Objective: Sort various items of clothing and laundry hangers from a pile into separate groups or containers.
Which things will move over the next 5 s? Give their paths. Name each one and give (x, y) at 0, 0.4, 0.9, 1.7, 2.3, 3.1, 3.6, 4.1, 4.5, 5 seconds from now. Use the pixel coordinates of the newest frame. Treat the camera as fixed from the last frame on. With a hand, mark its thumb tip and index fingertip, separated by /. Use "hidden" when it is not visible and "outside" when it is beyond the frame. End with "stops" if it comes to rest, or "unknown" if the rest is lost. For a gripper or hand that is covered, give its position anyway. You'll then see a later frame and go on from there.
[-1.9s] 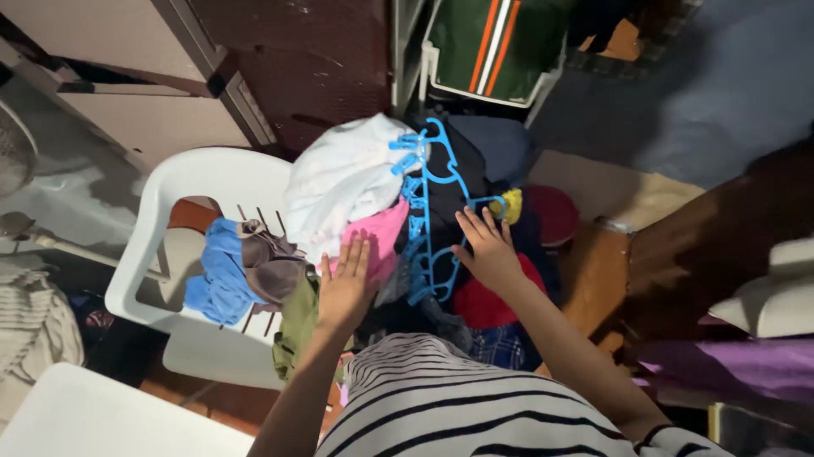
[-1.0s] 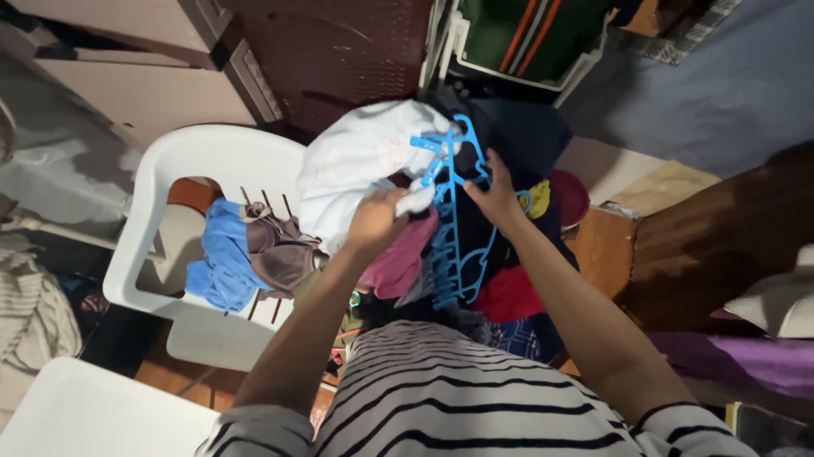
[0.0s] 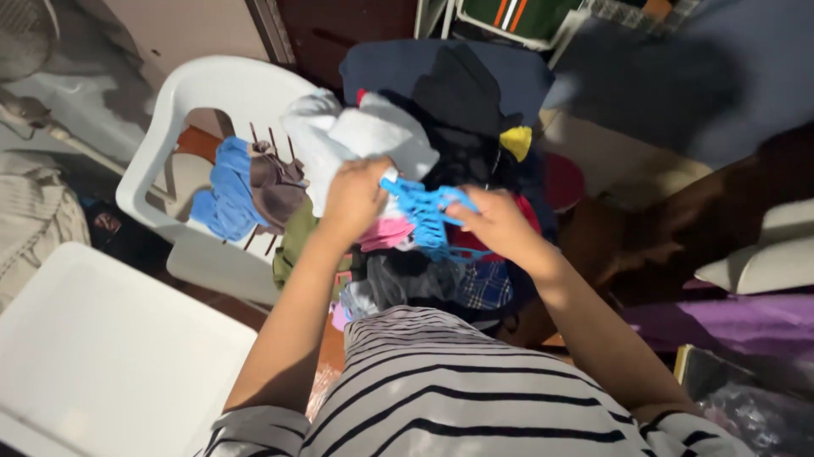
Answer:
blue clip hanger: (432, 216) (450, 242) (440, 241) (420, 247) (449, 207) (419, 225) (433, 233) (449, 207) (443, 190) (440, 204)
bundle of pale blue, pink and grey clothes: (362, 165) (369, 175) (371, 180) (366, 194) (350, 217) (342, 242) (374, 276) (347, 257) (335, 277) (362, 276)
left hand: (393, 183)/(392, 176) (384, 199)/(382, 191) (368, 201)/(372, 193) (368, 214)/(371, 189) (344, 223)/(361, 200) (411, 212)/(415, 214) (403, 220)/(410, 222) (322, 195)/(314, 178) (425, 244)/(409, 202) (414, 220)/(419, 221)
right hand: (449, 208)/(446, 207) (459, 220)/(459, 222) (447, 209)/(448, 207) (410, 235)/(410, 214) (448, 173)/(457, 163) (446, 203)/(418, 202) (437, 203)/(413, 212) (442, 197)/(429, 190) (441, 147)/(434, 156) (437, 236)/(422, 179)

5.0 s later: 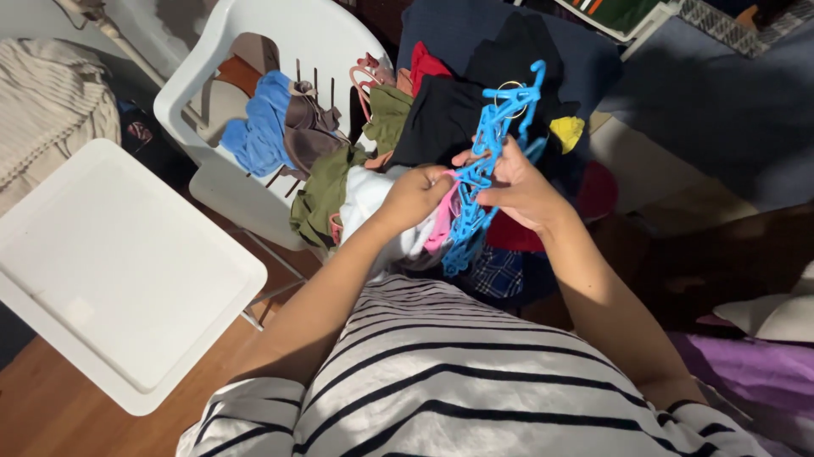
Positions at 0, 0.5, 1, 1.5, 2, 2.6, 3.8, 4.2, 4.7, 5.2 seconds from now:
blue clip hanger: (488, 168) (542, 136) (508, 163) (495, 150) (551, 147) (441, 144) (273, 98) (251, 107) (215, 59) (206, 30)
bundle of pale blue, pink and grey clothes: (392, 222) (377, 219) (390, 230) (399, 218) (397, 207) (289, 193) (39, 249) (109, 271) stops
left hand: (453, 180)/(457, 182) (437, 214)/(436, 182) (453, 219)/(454, 206) (443, 176)/(445, 185) (370, 143)/(375, 147) (212, 179)/(227, 184) outside (163, 152)/(143, 141) (188, 104)/(192, 105) (198, 99)/(200, 83)
right hand: (476, 200)/(476, 137) (564, 94)/(553, 89) (514, 142)/(528, 115) (480, 206)/(498, 148) (528, 180)/(559, 135) (453, 193)/(441, 172) (254, 110)/(247, 93) (221, 115)/(220, 95) (219, 87)/(226, 85) (203, 100)/(196, 72)

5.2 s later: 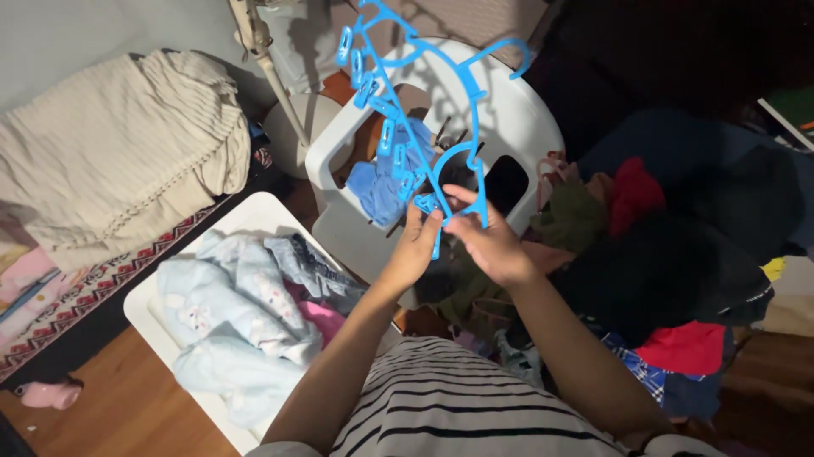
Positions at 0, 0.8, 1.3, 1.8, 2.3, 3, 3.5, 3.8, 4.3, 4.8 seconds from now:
blue clip hanger: (420, 121) (466, 125) (438, 197) (379, 188) (383, 214) stops
bundle of pale blue, pink and grey clothes: (254, 317) (254, 317) (256, 322) (244, 305) (232, 294) (280, 354) stops
black T-shirt: (649, 273) (649, 273) (649, 273) (649, 273) (649, 273) (649, 273) (653, 308) (649, 331) (650, 364) (597, 343)
left hand: (439, 215)/(436, 194) (436, 221)/(437, 199) (287, 270)/(288, 266) (251, 259)/(245, 261) (202, 257)/(198, 260) (606, 307)/(601, 271) (636, 304)/(624, 292) (616, 319)/(620, 320) (681, 406)/(686, 361) (597, 323)/(613, 318)
right hand: (452, 224)/(449, 192) (450, 236)/(452, 227) (438, 227)/(431, 228) (410, 221)/(404, 219) (421, 263)/(419, 264) (717, 345)/(740, 330) (696, 383)/(752, 346) (688, 376)/(711, 345) (758, 437)/(756, 393) (673, 410)/(685, 364)

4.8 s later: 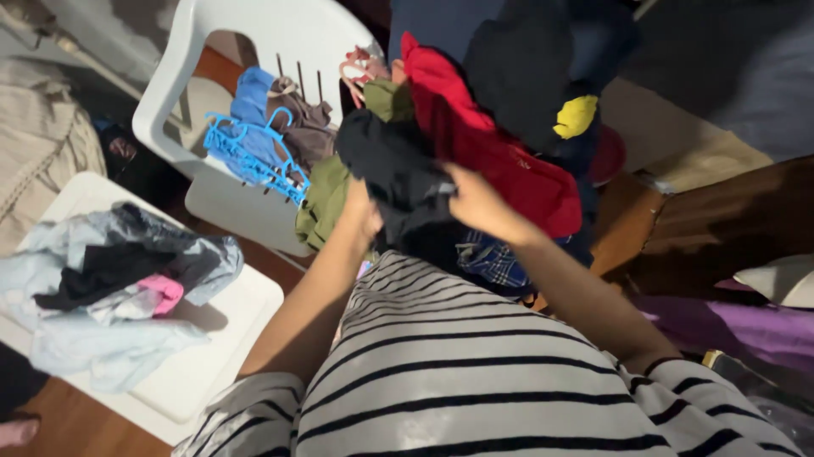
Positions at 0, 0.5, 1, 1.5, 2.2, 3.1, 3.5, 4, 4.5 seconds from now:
black T-shirt: (404, 184) (430, 168) (387, 157) (347, 168) (107, 290) (171, 326) (178, 307) (154, 318) (154, 332)
black hanger: hidden hidden (477, 219) (471, 225) (429, 230) (233, 117) (250, 146) (245, 165) (245, 165)
left hand: (370, 157)/(390, 151) (426, 212)/(405, 169) (372, 159)/(390, 149) (292, 145)/(312, 140) outside (144, 283)/(108, 273) (117, 275)/(94, 272) (106, 272)/(86, 269) (296, 209)/(294, 198)
right hand: (434, 199)/(431, 158) (458, 108)/(443, 104) (472, 165)/(476, 131) (473, 209)/(483, 192) (432, 186)/(431, 185) (310, 147)/(308, 145) (287, 179)/(287, 176) (275, 184)/(273, 180) (437, 205)/(447, 188)

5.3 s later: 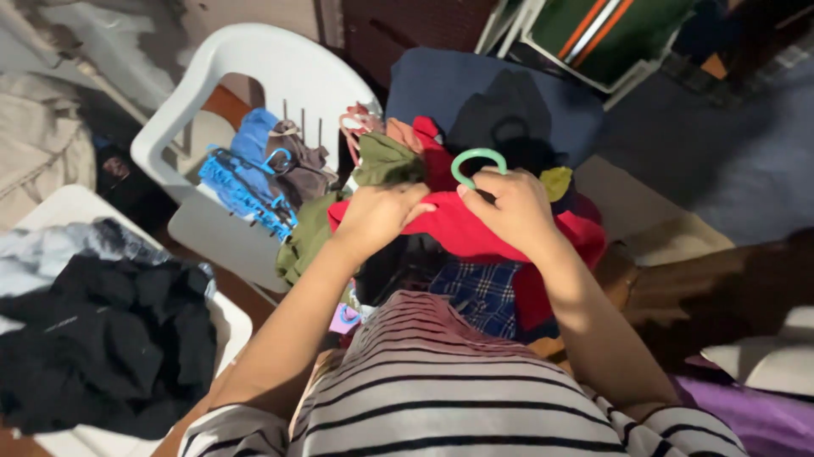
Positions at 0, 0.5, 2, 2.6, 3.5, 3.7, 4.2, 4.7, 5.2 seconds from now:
red printed T-shirt: (471, 228) (430, 198) (412, 219) (408, 230) (423, 182) (419, 188) (132, 212) (121, 333) (120, 349)
green hanger: (481, 184) (473, 155) (243, 177) (236, 200) (256, 234) stops
peach T-shirt: (404, 135) (404, 135) (404, 135) (404, 135) (404, 135) (404, 135) (404, 135) (447, 202) (443, 219)
left hand: (432, 209)/(422, 197) (329, 153)/(323, 162) (275, 226)/(275, 226) (282, 249)/(269, 243) (420, 251)/(419, 188) (394, 194)/(400, 174) (43, 223)/(14, 195) (154, 356)/(144, 341) (350, 236)/(336, 188)
right hand: (459, 190)/(480, 199) (510, 157)/(502, 162) (397, 227)/(391, 213) (417, 229)/(468, 207) (466, 190)/(457, 182) (461, 173)/(453, 154) (485, 213)/(499, 180) (490, 223)/(503, 199) (490, 185)/(487, 170)

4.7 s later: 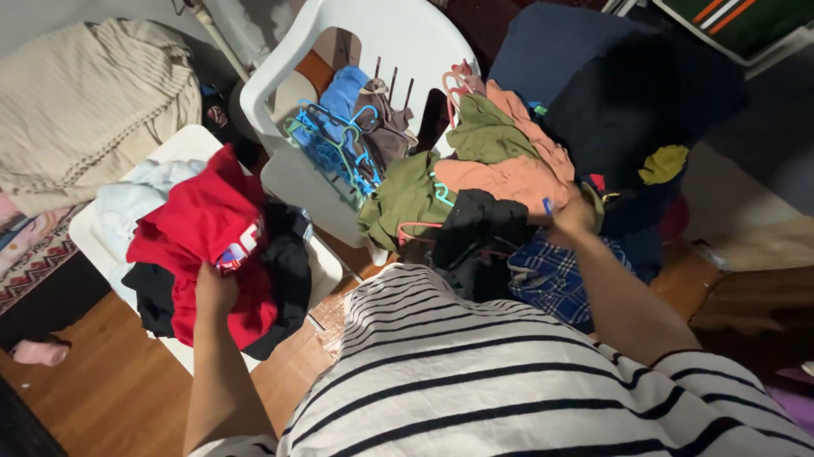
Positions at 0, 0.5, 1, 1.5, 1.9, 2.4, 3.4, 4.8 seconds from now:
peach T-shirt: (515, 171) (510, 172) (489, 183) (535, 141) (460, 133) (227, 203) (233, 254) (233, 254)
olive green garment: (487, 131) (487, 131) (487, 131) (487, 131) (487, 131) (465, 209) (498, 171) (201, 241)
dark grey garment: (481, 231) (481, 231) (481, 231) (481, 231) (481, 231) (481, 231) (481, 231) (501, 202)
left hand: (225, 275)/(218, 261) (414, 190)/(408, 140) (462, 158)/(483, 141) (468, 159)/(472, 147) (466, 124)/(465, 79) (79, 154)/(84, 130) (481, 210)/(463, 156) (483, 236)/(473, 181)
right hand: (553, 203)/(571, 180) (568, 155)/(567, 139) (542, 179)/(552, 142) (616, 122)/(623, 95) (495, 136)/(509, 77) (488, 219)/(504, 173) (541, 135)/(531, 99) (531, 172)/(519, 156)

